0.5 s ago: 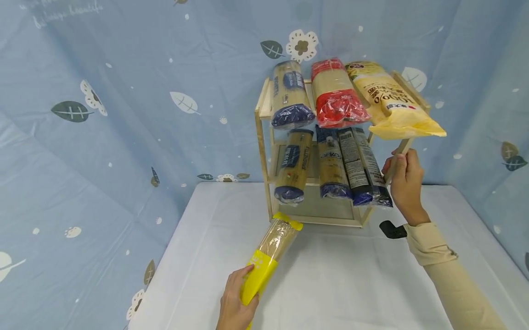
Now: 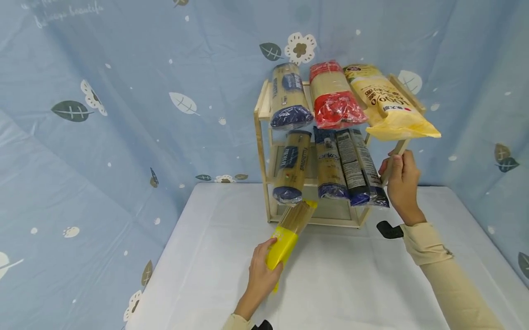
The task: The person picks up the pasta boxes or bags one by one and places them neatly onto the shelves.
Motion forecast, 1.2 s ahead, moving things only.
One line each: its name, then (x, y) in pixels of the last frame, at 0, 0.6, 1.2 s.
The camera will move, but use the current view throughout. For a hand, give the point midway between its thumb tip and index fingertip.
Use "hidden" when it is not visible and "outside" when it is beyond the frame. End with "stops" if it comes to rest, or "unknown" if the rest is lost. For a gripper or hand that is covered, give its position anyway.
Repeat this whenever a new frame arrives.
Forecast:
yellow spaghetti bag: (287, 238) (302, 210) (306, 196)
left hand: (278, 254) (295, 223) (301, 211)

